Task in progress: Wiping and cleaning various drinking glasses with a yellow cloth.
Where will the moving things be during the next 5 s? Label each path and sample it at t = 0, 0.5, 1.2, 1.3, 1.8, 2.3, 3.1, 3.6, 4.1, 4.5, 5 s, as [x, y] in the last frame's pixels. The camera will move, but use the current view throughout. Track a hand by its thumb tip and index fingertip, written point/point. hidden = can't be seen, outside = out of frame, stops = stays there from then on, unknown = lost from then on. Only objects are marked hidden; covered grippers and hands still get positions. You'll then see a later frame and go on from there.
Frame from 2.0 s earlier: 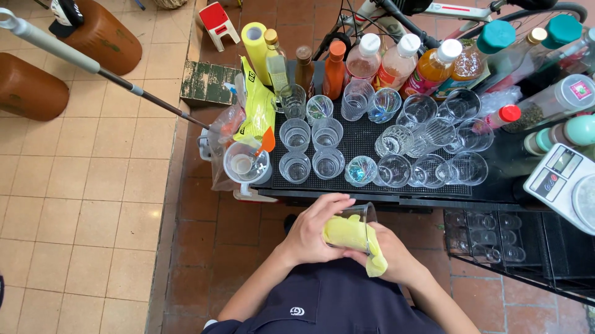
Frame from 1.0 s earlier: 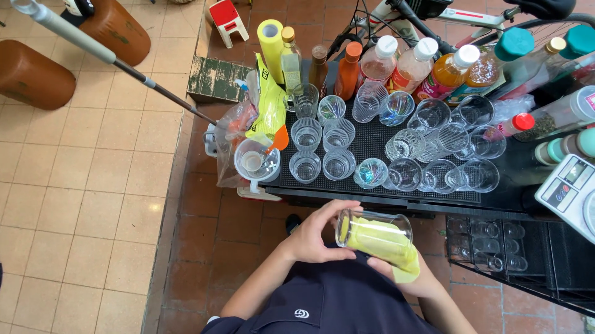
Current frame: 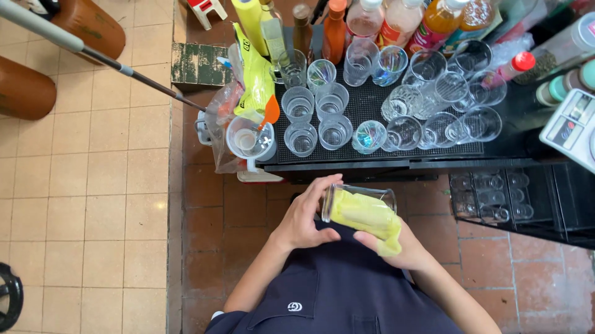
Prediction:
yellow cloth: [369, 218] [376, 212] [363, 189] [365, 191] [353, 211] [364, 214] [369, 217] [364, 209] [364, 223] [359, 225] [375, 218]
smooth clear glass: [359, 208] [329, 198] [334, 215] [333, 217] [328, 224] [350, 224] [349, 234] [341, 221] [356, 230] [341, 237] [354, 235]
left hand: [342, 238]/[337, 179] [316, 203]/[317, 178] [316, 214]/[324, 188] [315, 212]/[326, 189] [320, 222]/[328, 199] [347, 248]/[336, 197] [341, 247]/[332, 201] [336, 221]/[341, 208] [341, 259]/[345, 218] [334, 220]/[330, 206] [341, 262]/[337, 207]
right hand: [358, 237]/[352, 213] [374, 220]/[369, 206] [391, 264]/[353, 207] [434, 254]/[359, 220] [356, 240]/[339, 224] [350, 218]/[350, 199] [358, 228]/[360, 208] [354, 235]/[352, 221] [347, 228]/[339, 210] [356, 228]/[354, 213] [366, 218]/[358, 199]

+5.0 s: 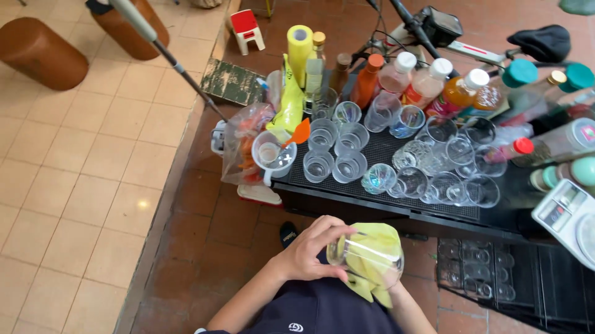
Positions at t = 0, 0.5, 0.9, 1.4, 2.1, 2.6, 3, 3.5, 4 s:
smooth clear glass: [364, 257] [349, 265] [358, 247] [343, 247] [367, 267] [348, 265] [355, 264] [346, 262] [358, 258]
left hand: [346, 281]/[353, 228] [343, 258]/[346, 234] [350, 263]/[347, 221] [330, 247]/[338, 213] [339, 287]/[351, 237] [336, 263]/[348, 233] [336, 284]/[346, 230] [334, 270]/[349, 229] [344, 283]/[348, 230]
right hand: [365, 255]/[360, 237] [371, 263]/[371, 248] [367, 248]/[362, 230] [361, 257]/[369, 235] [359, 266]/[356, 245] [361, 267]/[363, 253] [355, 267]/[357, 244] [359, 268]/[362, 247] [354, 262]/[355, 242]

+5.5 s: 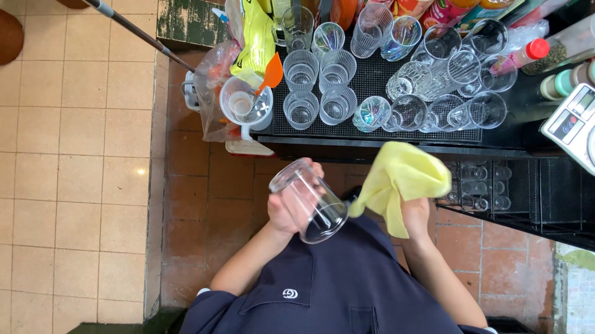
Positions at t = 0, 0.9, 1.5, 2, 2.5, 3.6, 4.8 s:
yellow cloth: [402, 181] [352, 193] [354, 201] [361, 219] [358, 231] [360, 191] [391, 176]
smooth clear glass: [308, 200] [323, 213] [334, 222] [342, 211] [345, 214] [346, 207] [367, 192]
left hand: [273, 197]/[309, 161] [356, 222]/[341, 170] [337, 236]/[337, 177] [338, 246]/[350, 180] [331, 235]/[362, 182] [350, 229]/[340, 170] [352, 224]/[343, 171]
right hand: [403, 181]/[398, 168] [367, 269]/[339, 222] [354, 215]/[351, 195] [370, 218]/[355, 191] [385, 242]/[335, 212] [351, 205]/[365, 187] [394, 214]/[387, 167]

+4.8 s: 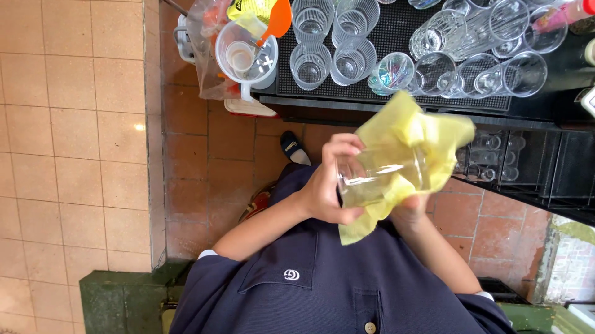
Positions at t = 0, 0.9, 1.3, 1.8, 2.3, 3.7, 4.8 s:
yellow cloth: [407, 153] [450, 159] [421, 165] [441, 217] [460, 170] [406, 174] [405, 128]
smooth clear glass: [381, 174] [399, 168] [413, 174] [472, 190] [477, 151] [422, 133] [397, 115]
left hand: [362, 208]/[355, 150] [378, 190]/[377, 145] [403, 200]/[415, 143] [450, 215]/[496, 169] [479, 178]/[482, 126] [403, 141]/[431, 108] [394, 131]/[420, 97]
right hand: [409, 198]/[401, 141] [428, 196]/[428, 155] [400, 213]/[410, 159] [461, 228]/[410, 198] [446, 186]/[444, 141] [445, 168]/[388, 145] [378, 146]/[376, 127]

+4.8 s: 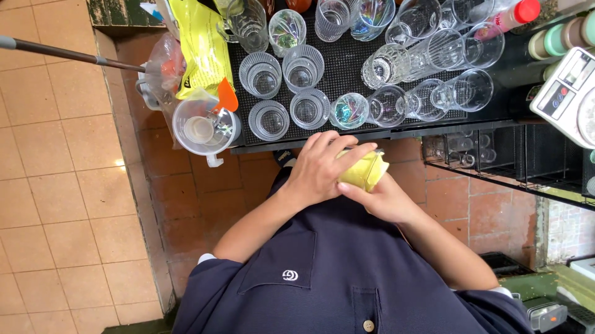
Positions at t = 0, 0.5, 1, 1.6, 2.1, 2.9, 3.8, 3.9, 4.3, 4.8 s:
yellow cloth: [364, 171] [448, 158] [467, 171] [450, 181] [439, 180] [419, 173] [344, 170] [346, 168] [352, 158] [425, 177]
smooth clear glass: [353, 162] [364, 122] [365, 37] [353, 45] stops
ribbed clear glass: [303, 67] [303, 67] [303, 67] [303, 67] [303, 67] [303, 67] [306, 59] [308, 56] [315, 42] [364, 181]
left hand: [355, 175]/[371, 144] [369, 158]/[365, 92] [366, 64]/[359, 6] [349, 72]/[353, 13] [354, 76]/[347, 12] [281, 82]/[313, 33] [284, 78]/[313, 31] [287, 79]/[314, 28] [311, 73]/[315, 6] [357, 208]/[365, 130]
right hand: [340, 194]/[337, 171] [453, 189]/[466, 149] [496, 188]/[485, 161] [478, 195]/[475, 175] [464, 188]/[457, 168] [445, 181]/[440, 162] [344, 184]/[336, 172] [344, 183]/[335, 173] [352, 179]/[345, 167] [438, 191]/[429, 162]

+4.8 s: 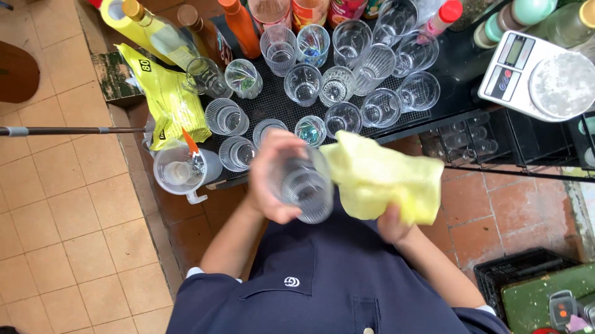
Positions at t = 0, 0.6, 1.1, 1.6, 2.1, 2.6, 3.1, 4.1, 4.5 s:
yellow cloth: [386, 179] [416, 195] [391, 187] [328, 226] [304, 225] [296, 196] [306, 238] [311, 217] [320, 206]
ribbed clear glass: [303, 185] [384, 199] [372, 215] [293, 266] [243, 269] [224, 216] [251, 274] [260, 234] [233, 236]
left hand: [299, 209]/[299, 142] [381, 226]/[359, 167] [377, 234]/[352, 187] [296, 264]/[306, 200] [253, 270]/[282, 200] [269, 220]/[235, 184] [251, 273]/[281, 195] [283, 251]/[274, 192] [254, 244]/[249, 188]
right hand: [398, 189]/[388, 165] [376, 218]/[386, 192] [374, 234]/[365, 188] [337, 246]/[309, 187] [332, 248]/[288, 218] [268, 224]/[264, 182] [326, 259]/[285, 231] [286, 253]/[288, 204] [322, 204]/[319, 190]

